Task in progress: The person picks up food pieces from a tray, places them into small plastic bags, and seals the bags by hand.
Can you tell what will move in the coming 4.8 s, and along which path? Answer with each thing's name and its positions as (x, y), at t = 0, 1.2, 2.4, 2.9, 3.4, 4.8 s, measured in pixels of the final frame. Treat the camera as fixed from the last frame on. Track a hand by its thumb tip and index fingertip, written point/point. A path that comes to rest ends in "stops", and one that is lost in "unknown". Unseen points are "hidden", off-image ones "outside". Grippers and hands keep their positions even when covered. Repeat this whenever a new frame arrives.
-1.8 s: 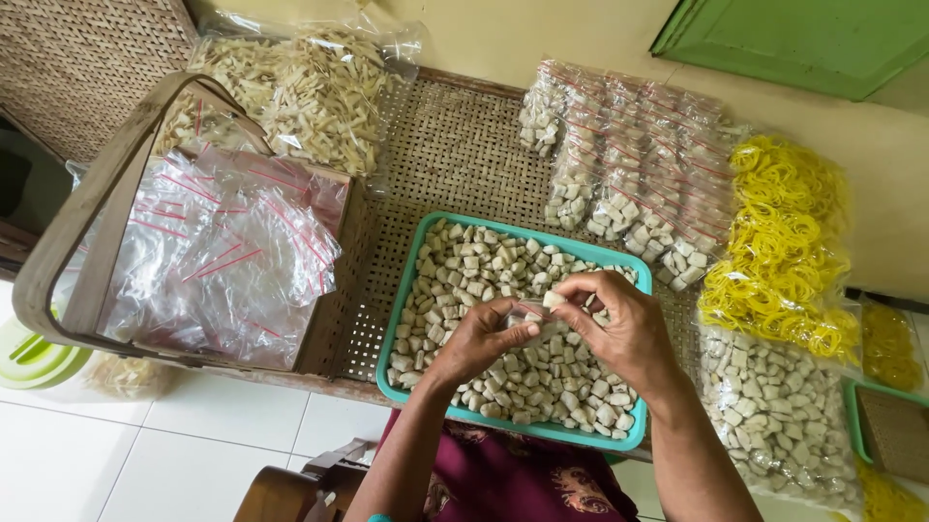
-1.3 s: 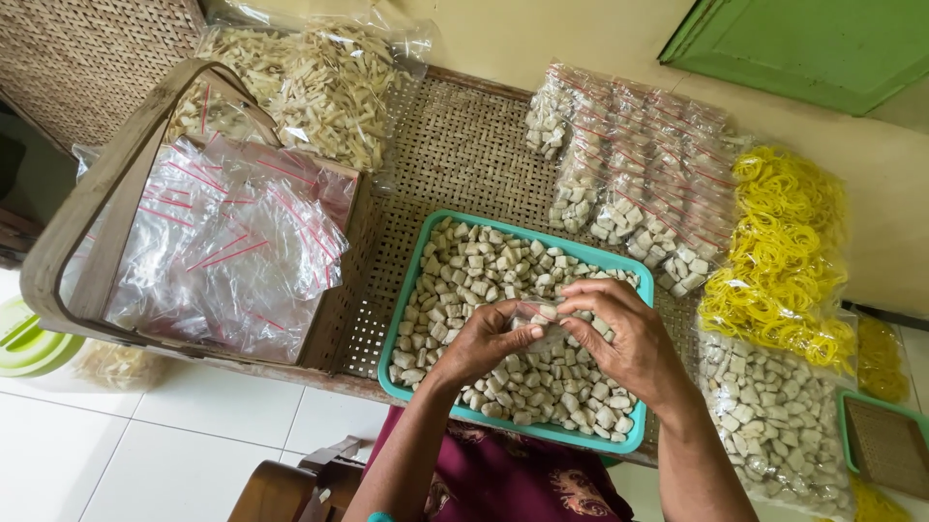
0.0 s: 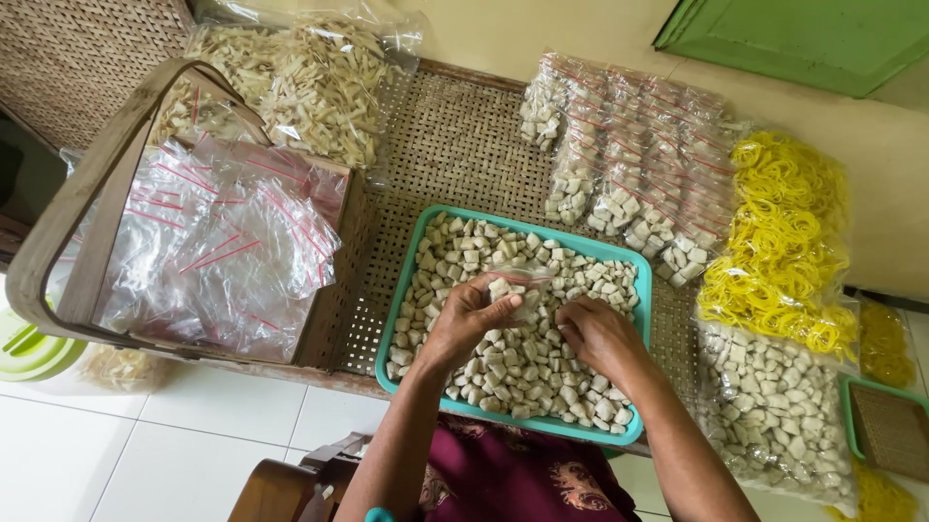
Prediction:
small clear zip bag with red seal: (515, 293) (519, 293) (532, 321) (533, 324) (530, 310) (544, 124)
left hand: (527, 294)/(529, 273) (529, 296)/(532, 276) (552, 331)/(556, 310) (554, 324)/(557, 300) (533, 289)/(536, 298) (471, 300)/(486, 303)
right hand: (567, 329)/(564, 323) (595, 273)/(581, 259) (555, 301)/(549, 295) (553, 308)/(550, 302) (552, 294)/(550, 271) (559, 121)/(557, 123)

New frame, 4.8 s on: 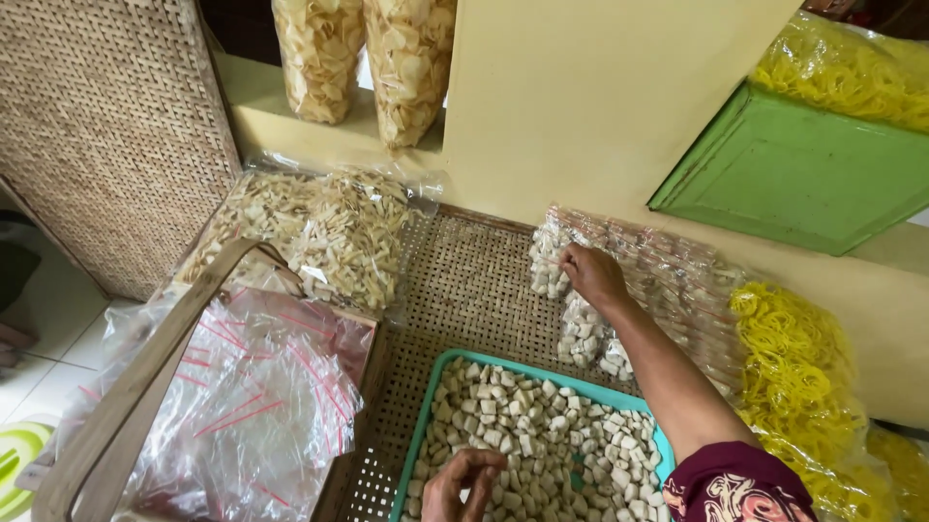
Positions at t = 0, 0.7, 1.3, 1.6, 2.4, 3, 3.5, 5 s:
small clear zip bag with red seal: (241, 442) (241, 442) (241, 442) (241, 442) (238, 435) (259, 477) outside outside
left hand: (489, 462)/(504, 464) (499, 465)/(510, 465) (459, 481)/(472, 474) (301, 443)/(315, 411) (267, 425)/(253, 396) (280, 432)/(277, 435) outside/(554, 484) outside
right hand: (565, 266)/(563, 267) (563, 299)/(545, 300) (552, 319)/(543, 304) (600, 449)/(584, 436) (628, 519)/(608, 504) outside/(603, 498) outside/(556, 504) outside

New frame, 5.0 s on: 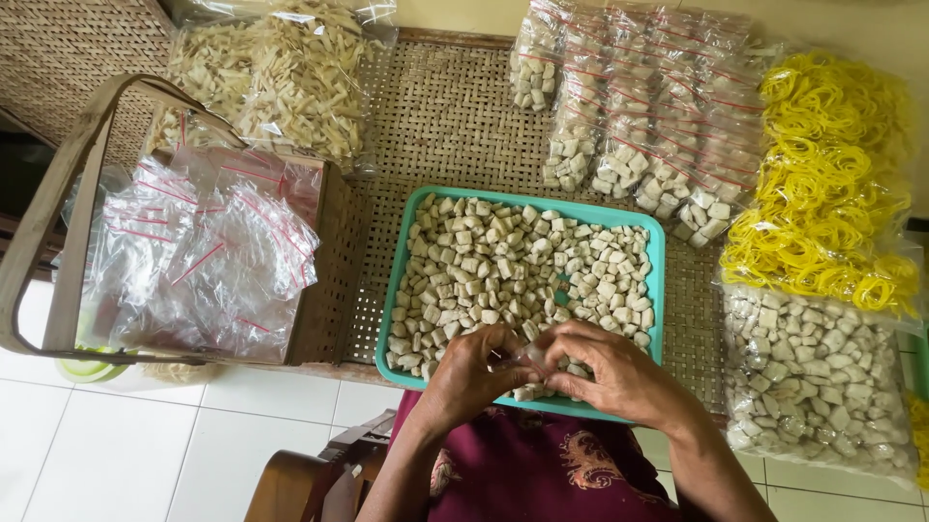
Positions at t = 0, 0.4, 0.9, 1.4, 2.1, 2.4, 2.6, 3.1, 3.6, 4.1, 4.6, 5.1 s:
small clear zip bag with red seal: (528, 367) (535, 362) (535, 350) (534, 319) (492, 255) (494, 246) (511, 251) (517, 255) (519, 278) (519, 284) (519, 296) (517, 294)
pale food pieces: hidden hidden hidden hidden hidden (553, 278) (540, 235) (526, 243) hidden hidden hidden hidden
left hand: (539, 378)/(525, 364) (530, 357)/(526, 358) (504, 366)/(506, 359) (519, 335)/(519, 329) (477, 263)/(477, 264) (482, 259)/(482, 260) (497, 263)/(499, 265) (514, 272)/(517, 272) (518, 269)/(523, 251) (527, 298)/(519, 286) (523, 310)/(522, 301) (520, 310)/(517, 299)
right hand: (553, 389)/(550, 375) (550, 375)/(545, 350) (571, 339)/(568, 335) (551, 316)/(542, 313) (545, 259)/(531, 245) (559, 286)/(548, 265) (554, 248)/(555, 230) (545, 255)/(525, 244) (549, 278)/(541, 274) (549, 281)/(530, 281) (535, 286)/(526, 290) (533, 285)/(525, 291)

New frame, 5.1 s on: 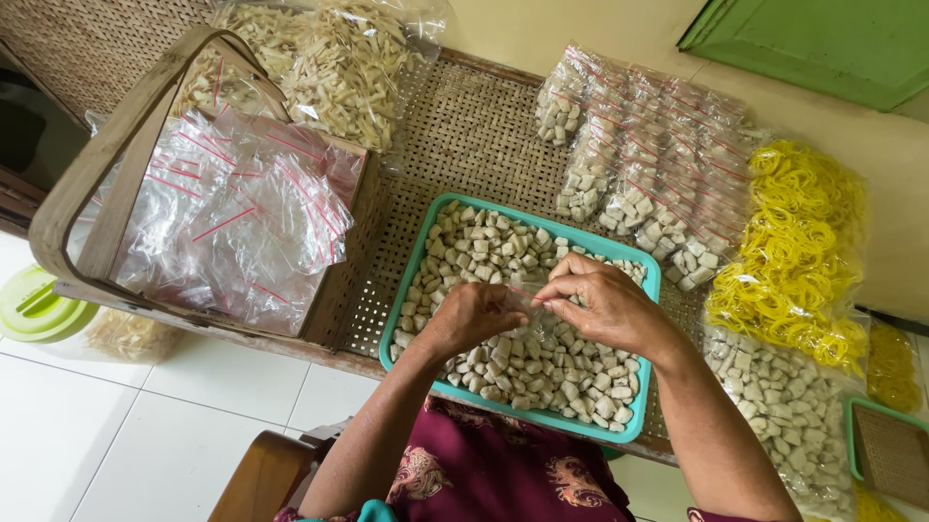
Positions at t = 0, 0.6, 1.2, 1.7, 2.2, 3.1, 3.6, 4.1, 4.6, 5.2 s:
small clear zip bag with red seal: (534, 307) (531, 300) (515, 273) (523, 282) (542, 289) (543, 277) (546, 280) (536, 279) (534, 268) (535, 272)
pale food pieces: hidden hidden hidden hidden (556, 238) (566, 263) hidden hidden hidden hidden
left hand: (528, 325)/(525, 315) (521, 300)/(526, 280) (499, 269)/(507, 264) (499, 275)/(508, 274) (525, 279)/(533, 279) (520, 278)/(526, 283) (526, 272)/(532, 277) (512, 260)/(518, 261) (512, 265)/(518, 261) (518, 265)/(525, 268)
right hand: (550, 301)/(540, 307) (551, 302)/(543, 304) (565, 352)/(557, 297) (552, 322)/(543, 310) (546, 248)/(542, 229) (561, 264)/(548, 251) (572, 266)/(548, 256) (585, 295)/(576, 263) (557, 315)/(553, 281) (590, 281)/(583, 248)

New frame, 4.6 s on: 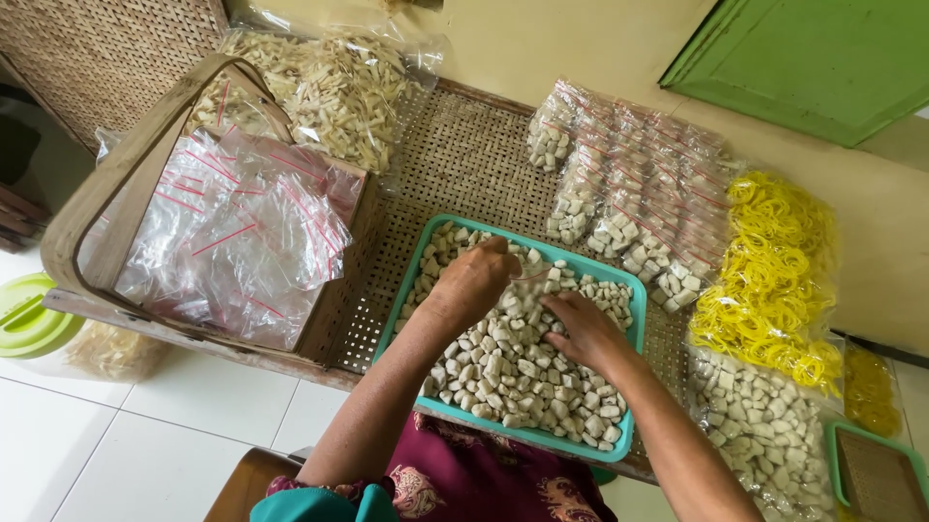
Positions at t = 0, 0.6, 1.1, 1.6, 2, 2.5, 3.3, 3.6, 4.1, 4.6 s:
pale food pieces: hidden (583, 279) (559, 276) (553, 279) hidden hidden hidden hidden hidden hidden
left hand: (505, 285)/(511, 281) (512, 285)/(518, 288) (513, 288)/(523, 289) (518, 291)/(523, 288) (522, 291)/(523, 288) (528, 296)/(513, 239) (512, 284)/(519, 281) (511, 279)/(517, 276) (511, 293)/(508, 270) (510, 302)/(512, 279)
right hand: (549, 336)/(544, 302) (581, 302)/(574, 270) (558, 295)/(544, 265) (556, 292)/(533, 263) (553, 296)/(543, 284) (554, 288)/(550, 287) (542, 298)/(529, 296) (547, 307)/(532, 309) (552, 337)/(542, 311) (554, 344)/(551, 330)

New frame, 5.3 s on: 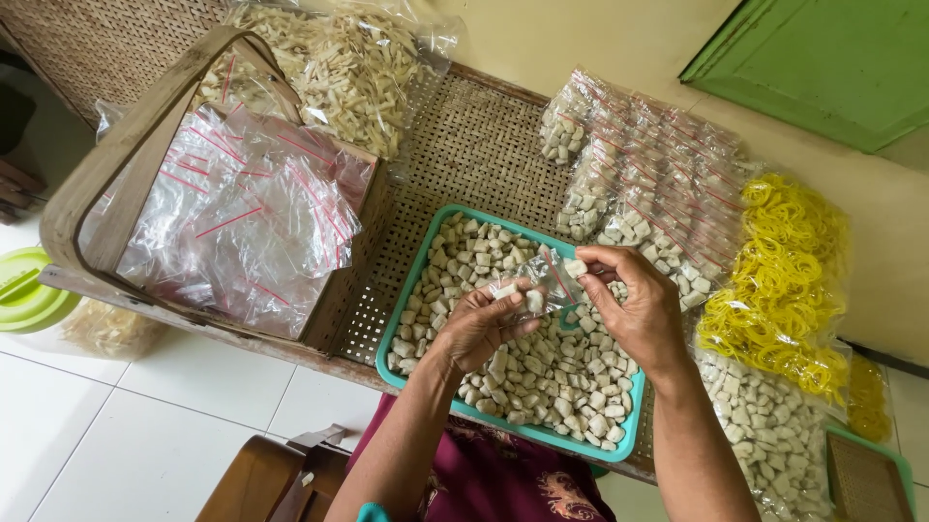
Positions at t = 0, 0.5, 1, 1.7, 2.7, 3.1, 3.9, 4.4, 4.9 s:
small clear zip bag with red seal: (536, 286) (537, 289) (537, 292) (543, 321) (537, 295) (536, 289) (550, 293) stops
pale food piece: (575, 268) (560, 277) (552, 294) hidden hidden hidden hidden hidden hidden
left hand: (523, 295)/(531, 281) (523, 298)/(534, 287) (530, 304)/(541, 286) (550, 326)/(555, 287) (516, 283)/(525, 286) (512, 276)/(522, 282) (529, 278)/(538, 288) (531, 286)/(543, 286) (532, 290)/(543, 282)
right hand: (587, 274)/(583, 254) (580, 282)/(574, 271) (564, 301)/(565, 285) (577, 311)/(552, 306) (601, 359)/(595, 318) (557, 343)/(547, 314) (589, 296)/(584, 275) (576, 289)/(569, 278) (591, 279)/(567, 281)

